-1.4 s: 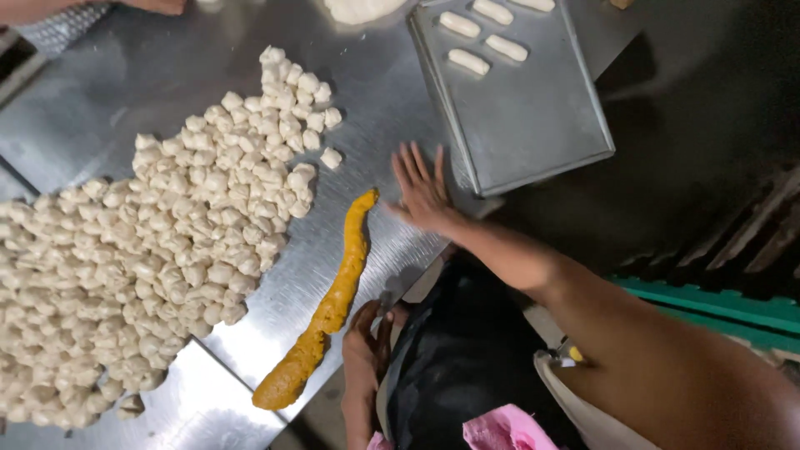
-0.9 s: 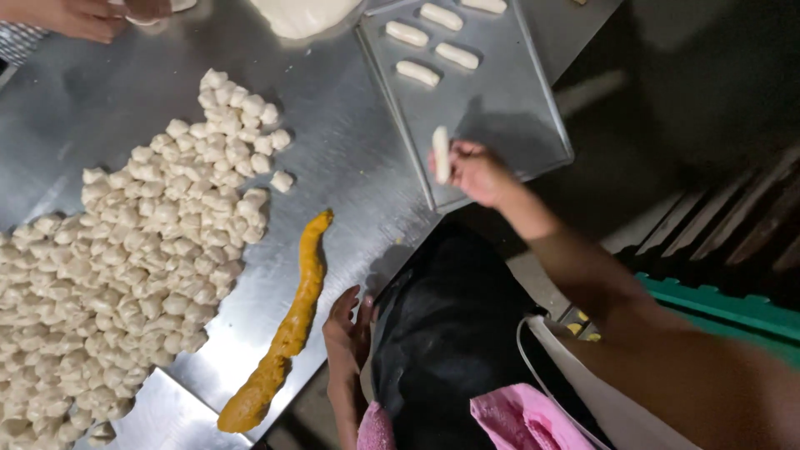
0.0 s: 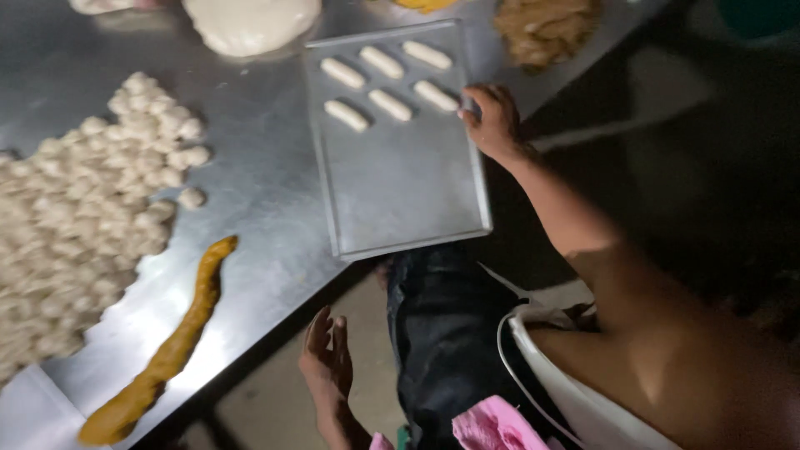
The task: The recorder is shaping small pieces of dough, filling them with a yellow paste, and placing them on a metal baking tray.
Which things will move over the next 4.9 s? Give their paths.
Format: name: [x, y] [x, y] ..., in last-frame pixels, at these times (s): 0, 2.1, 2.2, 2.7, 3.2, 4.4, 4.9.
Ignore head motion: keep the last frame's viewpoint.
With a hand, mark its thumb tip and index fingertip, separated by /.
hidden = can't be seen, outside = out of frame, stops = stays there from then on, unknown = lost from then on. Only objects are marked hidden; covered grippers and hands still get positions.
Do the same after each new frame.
small metal tool: hidden hidden hidden [495, 66] hidden outside outside
left hand: [340, 315]/[324, 308] [546, 160]/[523, 174] [545, 168]/[522, 181] [520, 293]/[502, 293] [445, 415]/[427, 408] outside outside
right hand: [464, 112]/[467, 89] outside outside [486, 57]/[482, 56] [389, 348]/[387, 346] [233, 300]/[234, 292] [183, 337]/[187, 329]

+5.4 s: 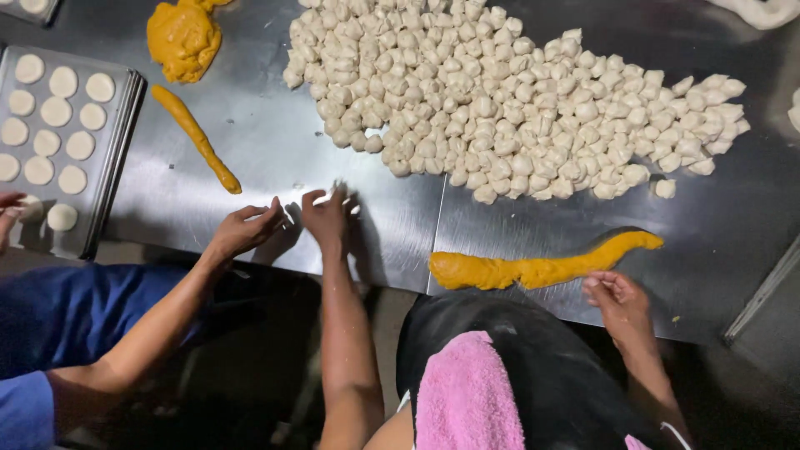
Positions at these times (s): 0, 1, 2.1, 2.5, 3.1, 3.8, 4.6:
yellow paste rope: [540, 271] [529, 270] [552, 270] [569, 265] [598, 272] [606, 271] [586, 262]
white dough piece: hidden hidden hidden hidden [558, 316] [572, 281] [609, 270]
left hand: [341, 188]/[328, 191] [609, 286]/[613, 258] [617, 261]/[616, 245] [577, 183]/[579, 172] [564, 315]/[546, 299] [576, 279]/[567, 273] [612, 271]/[607, 262]
right hand: [593, 282]/[591, 276] [624, 276]/[621, 252] [690, 267]/[695, 254] [676, 254]/[683, 241] [689, 253]/[690, 251] [702, 319]/[701, 305] [671, 251]/[673, 245]

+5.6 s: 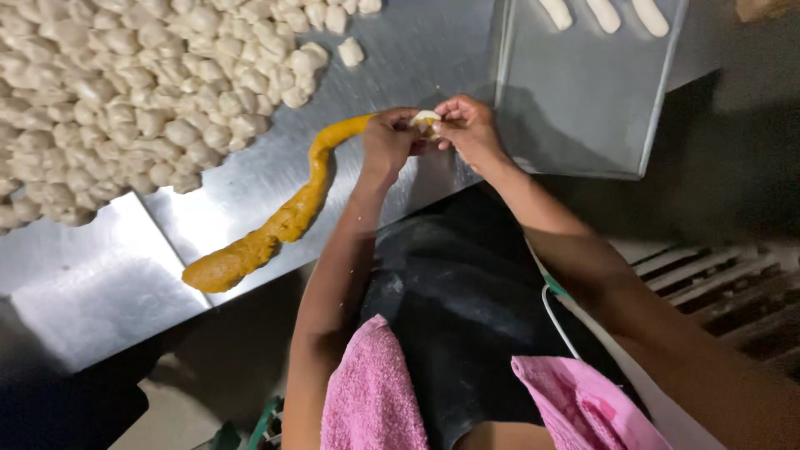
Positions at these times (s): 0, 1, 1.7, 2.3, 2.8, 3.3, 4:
white dough piece: [425, 122] [425, 123] [427, 142] [428, 157] [429, 158] hidden hidden
left hand: [424, 125]/[426, 115] [434, 165]/[432, 137] [378, 229]/[370, 201] [318, 240]/[308, 226] [305, 250]/[299, 237] [301, 263]/[300, 253] [294, 276]/[288, 262]
right hand: [435, 124]/[437, 114] [450, 124]/[443, 125] [383, 117]/[390, 76] [387, 109]/[408, 116] [382, 109]/[403, 117] [386, 109]/[404, 117] [391, 128]/[417, 139]

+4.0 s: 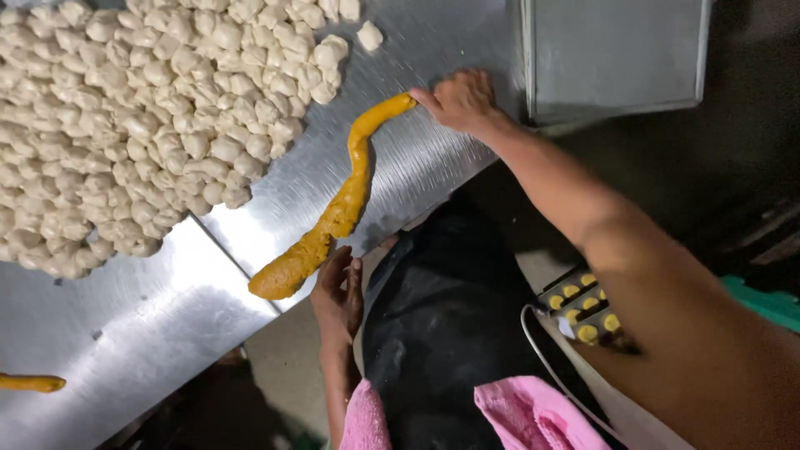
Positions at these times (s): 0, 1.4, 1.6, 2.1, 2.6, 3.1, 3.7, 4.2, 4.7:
white dough piece: hidden [564, 23] outside outside outside stops
white dough piece: hidden hidden hidden hidden [247, 128] [327, 242] [323, 201] [406, 132] [448, 104]
left hand: [356, 260]/[346, 248] [423, 178]/[407, 173] [440, 185]/[422, 180] [307, 155]/[296, 147] [267, 116]/[250, 114] [330, 248]/[317, 240] [321, 202]/[316, 200] [404, 141]/[400, 119] [452, 103]/[437, 99]
right hand: [420, 98]/[448, 105] [589, 7]/[571, 3] outside [580, 5]/outside [435, 95]/[432, 76] [408, 98]/[406, 97] [463, 65]/[446, 61] [422, 126]/[414, 111] [464, 99]/[454, 91]

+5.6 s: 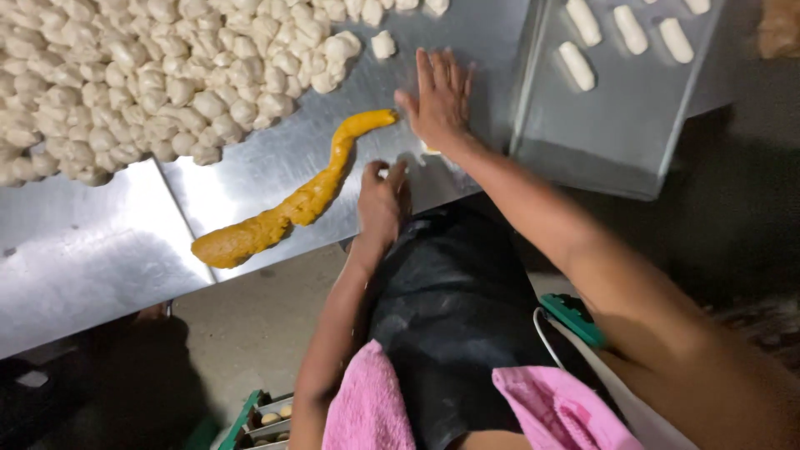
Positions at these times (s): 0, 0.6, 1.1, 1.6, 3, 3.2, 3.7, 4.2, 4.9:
white dough piece: [430, 149] [428, 155] [426, 160] [428, 155] [415, 179] [415, 183] [429, 185] [600, 105] hidden
left hand: [400, 190]/[404, 164] [302, 257]/[293, 245] [282, 254]/[276, 244] [252, 281]/[248, 272] [287, 274]/[287, 263] [267, 284]/[268, 275] [305, 259]/[302, 250] [409, 191]/[397, 185] [403, 195]/[395, 189]
right hand: [406, 92]/[421, 61] [396, 136]/[407, 105] [392, 109]/[410, 121] [398, 109]/[413, 118] [397, 186]/[421, 147] [397, 196]/[425, 144] [438, 196]/[440, 172] [611, 106]/[606, 93] [580, 71]/[580, 54]

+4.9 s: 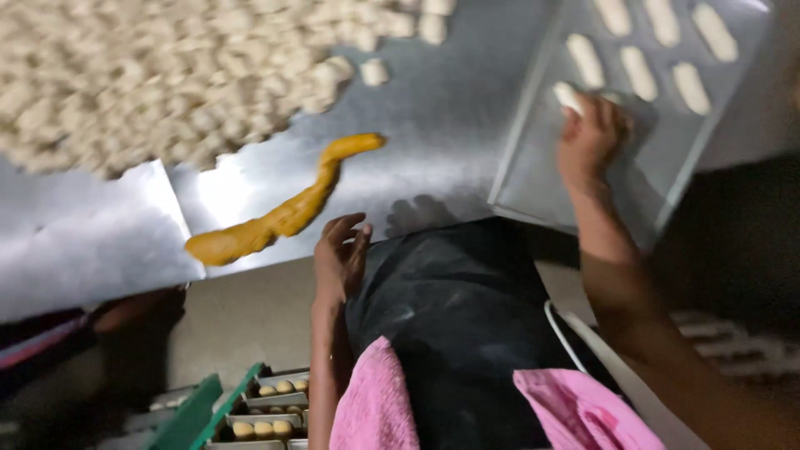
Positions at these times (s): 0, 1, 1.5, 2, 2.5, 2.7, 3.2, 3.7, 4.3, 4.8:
white dough piece: hidden [198, 206] [225, 249] [353, 153] [424, 158] [418, 149] [408, 177] [404, 179] [400, 181] [400, 184]
left hand: [364, 224]/[360, 216] [201, 203]/[191, 205] [220, 249]/[216, 239] [349, 167]/[353, 145] [415, 157]/[400, 154] [419, 165]/[412, 164] [366, 211]/[368, 189] [287, 246]/[281, 230] [265, 245]/[259, 231] [241, 259]/[240, 248]
right hand: [569, 112]/[570, 95] [351, 149]/[347, 132] [388, 140]/[387, 131] [377, 165]/[375, 147] [440, 164]/[438, 151] [432, 161]/[430, 159] [377, 123]/[395, 81] [374, 147]/[387, 121] [371, 120]/[390, 127] [375, 123]/[394, 136]

